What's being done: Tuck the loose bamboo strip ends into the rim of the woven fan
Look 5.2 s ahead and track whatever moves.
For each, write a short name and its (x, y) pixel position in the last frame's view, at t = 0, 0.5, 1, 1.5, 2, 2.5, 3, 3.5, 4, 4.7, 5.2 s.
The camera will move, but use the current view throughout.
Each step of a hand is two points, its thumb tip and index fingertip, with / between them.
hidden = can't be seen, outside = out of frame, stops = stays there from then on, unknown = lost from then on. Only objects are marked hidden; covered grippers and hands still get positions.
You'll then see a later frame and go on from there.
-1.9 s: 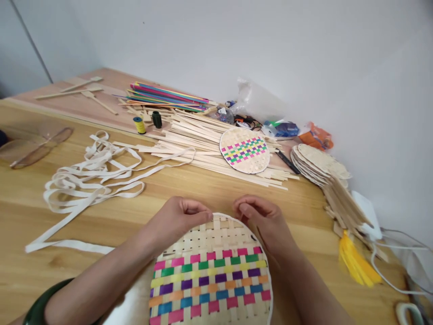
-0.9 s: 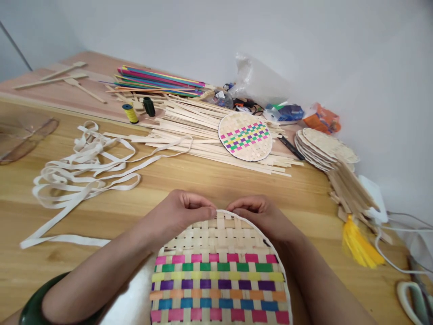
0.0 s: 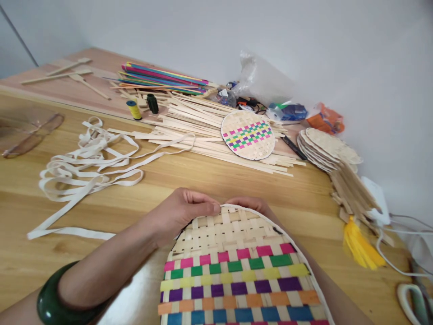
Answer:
round woven bamboo fan with colored stripes: (229, 289) (226, 287) (226, 272) (227, 283) (230, 285) (218, 277) (215, 264) (210, 266) (211, 265) (211, 266) (217, 278)
left hand: (225, 210)/(226, 216) (224, 208)/(225, 215) (225, 206)/(223, 209) (227, 212)/(223, 215) (228, 213)/(223, 217) (226, 211)/(222, 219) (218, 204)/(216, 211) (217, 205)/(214, 215) (218, 202)/(217, 211) (216, 202)/(218, 210) (220, 211)/(219, 222)
right hand: (230, 222)/(221, 214) (231, 219)/(220, 214) (232, 217)/(223, 208) (229, 217)/(226, 214) (229, 214)/(227, 210) (224, 210)/(221, 211) (277, 212)/(271, 214) (293, 230)/(290, 229) (238, 208)/(226, 207) (237, 207)/(225, 207) (234, 216)/(229, 230)

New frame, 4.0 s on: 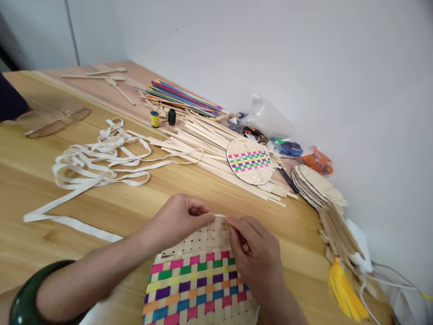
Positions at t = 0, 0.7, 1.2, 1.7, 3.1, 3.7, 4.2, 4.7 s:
round woven bamboo fan with colored stripes: (201, 282) (200, 284) (204, 299) (202, 290) (205, 318) (211, 298) (211, 300) (213, 309)
left hand: (217, 218)/(214, 227) (214, 218)/(214, 226) (217, 227)/(213, 239) (218, 222)/(214, 232) (230, 241)/(223, 250) (224, 228)/(221, 230) stops
right hand: (235, 227)/(224, 224) (233, 226)/(222, 224) (229, 234)/(222, 249) (228, 228)/(224, 236) (262, 202)/(261, 205) (231, 218)/(230, 222) (225, 238)/(223, 228) (230, 231)/(226, 233)

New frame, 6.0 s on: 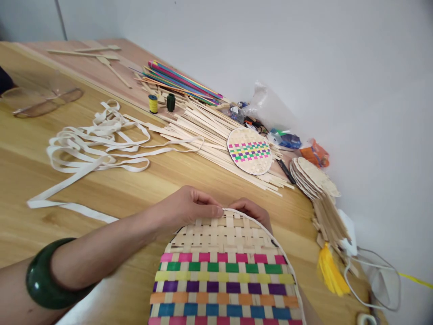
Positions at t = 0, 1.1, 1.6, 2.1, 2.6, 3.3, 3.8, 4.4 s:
round woven bamboo fan with colored stripes: (223, 287) (202, 262) (205, 261) (205, 262) (204, 263) (205, 267) (209, 267) (206, 289)
left hand: (229, 212)/(224, 216) (215, 203)/(212, 212) (219, 203)/(215, 212) (220, 203)/(216, 212) (220, 203)/(217, 213) (218, 208)/(216, 217) (223, 208)/(221, 217) (232, 224)/(227, 230)
right hand: (228, 218)/(229, 216) (266, 222)/(262, 224) (241, 209)/(232, 206) (236, 211)/(226, 208) (234, 211)/(225, 210) (232, 213)/(227, 217) (254, 199)/(249, 201) (236, 217)/(233, 221)

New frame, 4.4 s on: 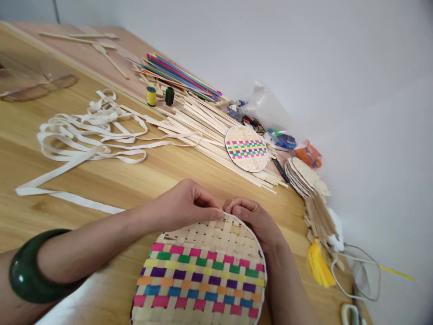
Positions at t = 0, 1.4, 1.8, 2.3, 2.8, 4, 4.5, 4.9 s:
round woven bamboo fan with colored stripes: (201, 278) (197, 256) (201, 256) (205, 255) (207, 260) hidden (201, 257) (201, 257)
left hand: (228, 216)/(223, 223) (217, 190)/(215, 199) (216, 185)/(215, 199) (210, 197)/(212, 200) (211, 198)/(207, 205) unknown
right hand: (232, 210)/(229, 214) (225, 216)/(225, 220) stops

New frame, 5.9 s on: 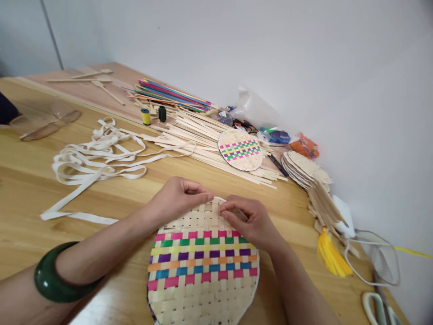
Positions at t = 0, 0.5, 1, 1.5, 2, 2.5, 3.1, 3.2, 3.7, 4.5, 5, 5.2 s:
round woven bamboo fan with colored stripes: (203, 256) (203, 256) (202, 256) (206, 259) (209, 267) (211, 271) (211, 281) (211, 281) (212, 278) (203, 254) (201, 246) (202, 252)
left hand: (217, 198)/(212, 203) (215, 202)/(210, 205) (213, 201)/(210, 209) (218, 202)/(214, 207) (220, 209)/(218, 210) (220, 212)/(219, 210) (223, 216)/(218, 219) (223, 217)/(218, 219) (222, 219)/(219, 217) (212, 201)/(209, 208) (209, 196)/(206, 201) (211, 199)/(209, 205)
right hand: (223, 212)/(219, 218) (223, 212)/(218, 218) (222, 211)/(219, 216) (258, 179)/(255, 182) (225, 202)/(224, 205) (223, 210)/(219, 210) (222, 211)/(219, 217) (221, 210)/(220, 214) (228, 205)/(223, 207) (219, 221)/(213, 223) (237, 221)/(228, 216) (230, 200)/(221, 198)

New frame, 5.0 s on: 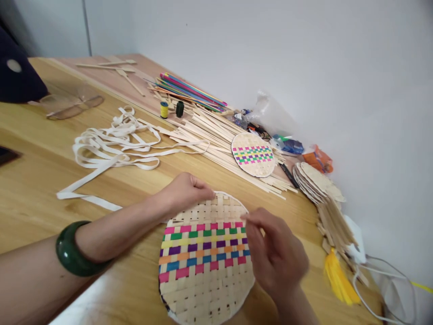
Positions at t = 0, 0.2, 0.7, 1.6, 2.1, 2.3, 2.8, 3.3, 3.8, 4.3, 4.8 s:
round woven bamboo fan with colored stripes: (206, 248) (208, 255) (208, 258) (207, 268) (210, 264) (210, 272) (211, 284) (211, 289) (218, 278) (206, 257) (210, 252)
left hand: (219, 198)/(216, 203) (222, 201)/(219, 207) (225, 203)/(220, 210) (221, 210)/(218, 217) (221, 206)/(218, 217) (225, 210)/(222, 220) (237, 223)/(233, 228) (237, 227)/(234, 234) (235, 218)/(233, 221) (227, 200)/(222, 207) (225, 194)/(220, 200)
right hand: (250, 229)/(242, 222) (242, 206)/(232, 202) (237, 208)/(228, 207) (234, 216)/(228, 226) (233, 211)/(230, 218) (231, 212)/(230, 226) (237, 211)/(234, 224) (242, 199)/(243, 204) (251, 192)/(255, 198) (236, 221)/(235, 225) (233, 216)/(232, 221)

